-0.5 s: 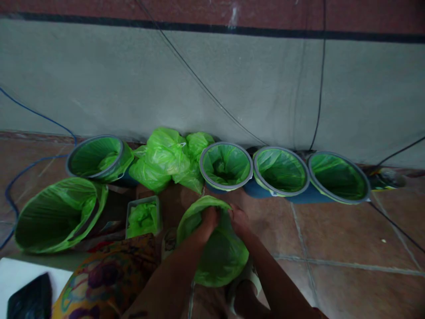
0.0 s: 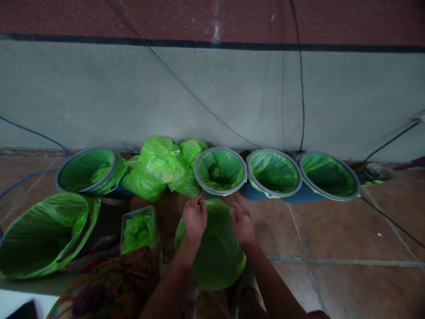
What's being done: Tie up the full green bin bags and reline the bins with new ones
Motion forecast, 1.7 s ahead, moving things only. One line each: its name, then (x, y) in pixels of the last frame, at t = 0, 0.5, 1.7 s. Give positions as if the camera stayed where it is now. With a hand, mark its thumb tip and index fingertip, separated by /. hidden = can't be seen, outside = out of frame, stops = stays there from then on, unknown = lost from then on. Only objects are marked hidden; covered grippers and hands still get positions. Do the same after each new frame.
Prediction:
right hand: (233, 211)/(232, 205) (223, 210)/(219, 206) unknown

